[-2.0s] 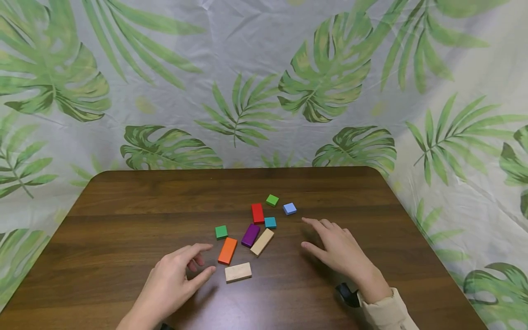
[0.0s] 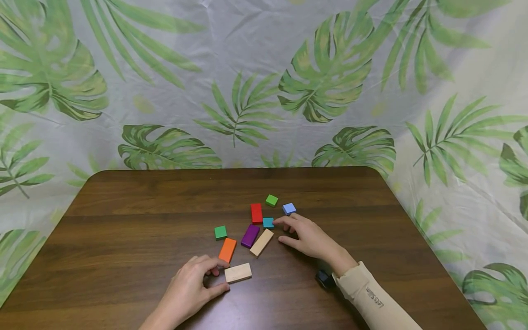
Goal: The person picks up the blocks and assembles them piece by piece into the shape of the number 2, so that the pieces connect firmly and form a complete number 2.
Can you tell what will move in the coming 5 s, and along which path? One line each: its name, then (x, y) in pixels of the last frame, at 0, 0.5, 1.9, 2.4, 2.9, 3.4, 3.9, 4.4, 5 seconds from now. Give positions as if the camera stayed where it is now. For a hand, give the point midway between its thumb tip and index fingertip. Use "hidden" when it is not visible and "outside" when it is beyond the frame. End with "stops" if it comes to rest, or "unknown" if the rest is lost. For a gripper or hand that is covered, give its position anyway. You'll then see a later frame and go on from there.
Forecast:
long tan wooden block: (262, 242) (262, 242) (262, 242) (262, 242) (261, 243) (262, 245) (264, 246) (270, 249) (277, 254)
right hand: (280, 231) (277, 233) (275, 234) (274, 233) (274, 234) (277, 237) (280, 240) (287, 243) (294, 249)

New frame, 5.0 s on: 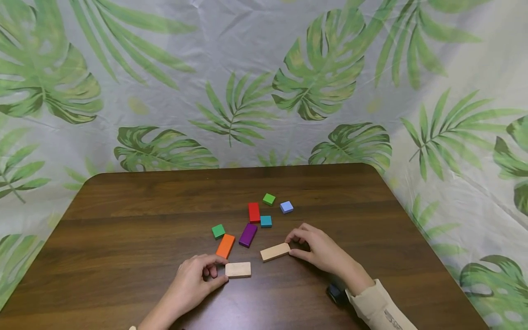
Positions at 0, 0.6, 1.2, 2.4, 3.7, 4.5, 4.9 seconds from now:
long tan wooden block: (275, 252) (275, 256) (271, 262) hidden (266, 266) stops
right hand: (292, 247) (292, 252) (289, 260) unknown

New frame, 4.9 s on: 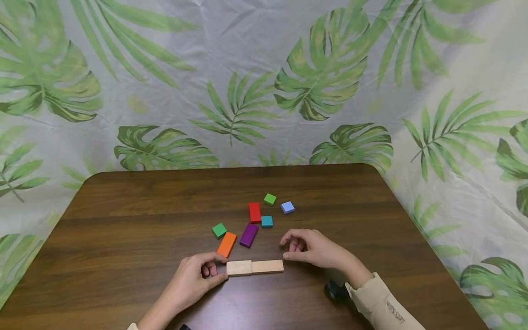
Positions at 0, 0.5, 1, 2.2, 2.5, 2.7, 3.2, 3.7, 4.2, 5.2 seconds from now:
right hand: (285, 250) (272, 232) (251, 225) (235, 232) (235, 233) (234, 233) (231, 236) (232, 236) (236, 234) (242, 239)

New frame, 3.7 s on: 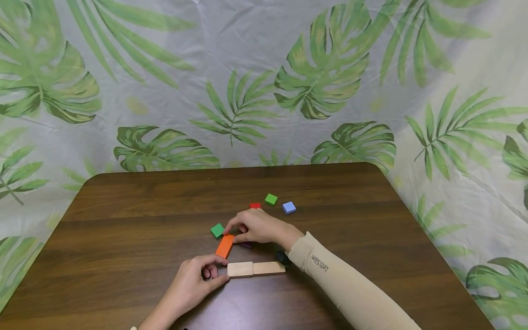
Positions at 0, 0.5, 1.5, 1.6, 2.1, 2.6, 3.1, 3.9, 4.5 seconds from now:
orange block: (224, 246) (229, 244) (233, 248) stops
right hand: (233, 237) (237, 235) (243, 240) (243, 241) (243, 243) (242, 243) (242, 243) (242, 243) (244, 237)

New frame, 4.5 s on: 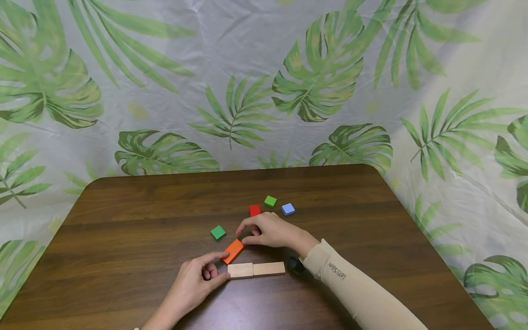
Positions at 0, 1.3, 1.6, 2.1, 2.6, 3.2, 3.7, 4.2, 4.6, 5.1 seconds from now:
right hand: (244, 238) (262, 230) (259, 230) (258, 233) (260, 233) (263, 231) (266, 226) (262, 224) (259, 225) (255, 227)

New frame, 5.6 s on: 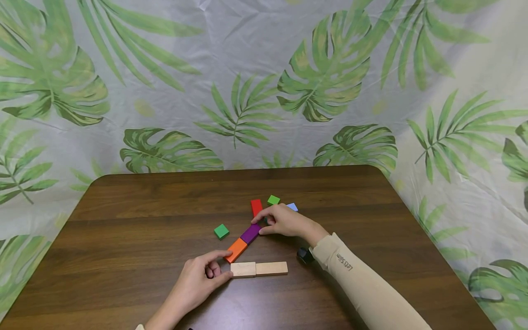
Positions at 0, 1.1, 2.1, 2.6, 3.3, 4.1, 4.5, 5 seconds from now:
teal square block: hidden hidden (271, 219) (271, 220) (272, 220) (265, 217) (262, 215) (258, 214)
right hand: (258, 228) (258, 227) (268, 219) (275, 219) (275, 220) (268, 216) (265, 215) (263, 214)

